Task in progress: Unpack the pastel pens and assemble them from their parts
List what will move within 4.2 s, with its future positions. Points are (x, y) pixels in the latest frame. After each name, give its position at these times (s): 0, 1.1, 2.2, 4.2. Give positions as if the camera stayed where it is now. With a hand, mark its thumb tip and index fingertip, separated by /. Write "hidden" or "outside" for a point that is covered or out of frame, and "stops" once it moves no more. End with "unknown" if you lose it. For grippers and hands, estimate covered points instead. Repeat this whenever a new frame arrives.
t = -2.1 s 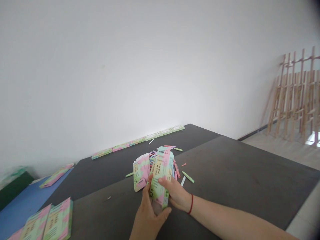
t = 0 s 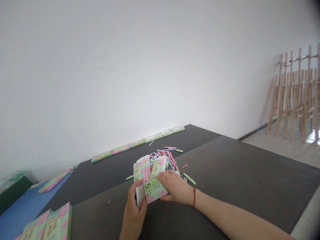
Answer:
pastel green and pink pen box: (160, 186) (158, 193) (158, 194) hidden
left hand: (143, 195)/(140, 182) (142, 190)/(143, 182) (148, 209)/(152, 187) (137, 177)/(135, 164)
right hand: (161, 202)/(155, 181) (158, 211)/(154, 187) (158, 209)/(151, 186) (158, 197)/(151, 175)

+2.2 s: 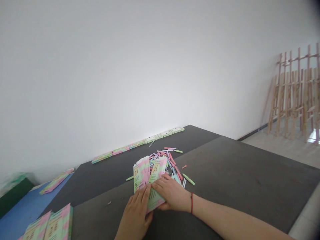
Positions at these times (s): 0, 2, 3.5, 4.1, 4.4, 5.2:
pastel green and pink pen box: (142, 172) (138, 170) (157, 184) (165, 201) (165, 202) (168, 206)
left hand: (148, 210)/(152, 188) (137, 178)/(135, 166) (141, 194)/(142, 181) (138, 192)/(139, 181) (140, 190)/(143, 180) (143, 197)/(146, 185)
right hand: (157, 210)/(151, 187) (158, 198)/(151, 176) (163, 199)/(160, 178) (167, 189)/(159, 209) (168, 189)/(158, 208) (167, 193)/(159, 209)

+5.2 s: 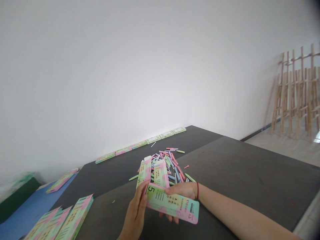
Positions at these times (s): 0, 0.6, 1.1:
right hand: (170, 191)/(162, 207) (168, 195)/(162, 216) (164, 196)/(161, 215)

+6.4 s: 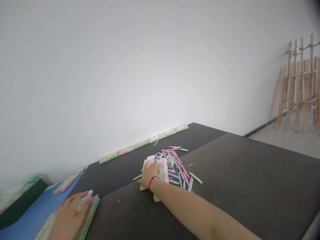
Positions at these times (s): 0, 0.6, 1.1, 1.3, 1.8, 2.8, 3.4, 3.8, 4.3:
pastel green and pink pen box: (70, 221) (82, 208) stops
pastel green and pink pen box: (148, 172) (129, 170) (156, 182) (171, 182) (176, 172) (176, 177) (176, 178) (175, 181) (175, 183)
right hand: (137, 182)/(147, 163) (136, 186)/(138, 165) (161, 200)/(156, 188) (167, 179)/(163, 172) (180, 157)/(173, 161) (176, 195)/(169, 171) (172, 194)/(166, 173) (170, 201)/(165, 176) (169, 201)/(164, 177)

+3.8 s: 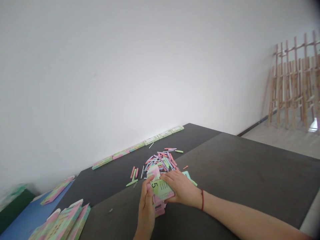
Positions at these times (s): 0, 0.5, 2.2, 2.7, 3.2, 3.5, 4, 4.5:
pastel green and pink pen box: (167, 187) (167, 189) hidden (53, 222) stops
pastel green and pink pen box: (157, 197) (157, 197) (157, 197) (156, 186) (160, 188) (167, 188) (178, 201) (178, 203)
right hand: (165, 206)/(160, 180) (164, 207)/(158, 181) (161, 206)/(156, 186) (163, 199)/(159, 183) (167, 199)/(156, 176) (170, 202)/(162, 176) (175, 188)/(164, 210) (176, 179)/(160, 207)

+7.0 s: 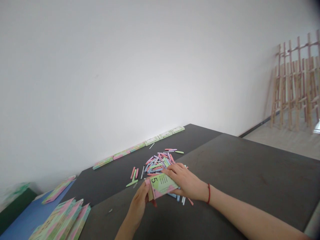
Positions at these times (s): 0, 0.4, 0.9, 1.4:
left hand: (151, 182)/(156, 178) (149, 181)/(149, 171) (153, 188)/(149, 174) (163, 203)/(161, 177)

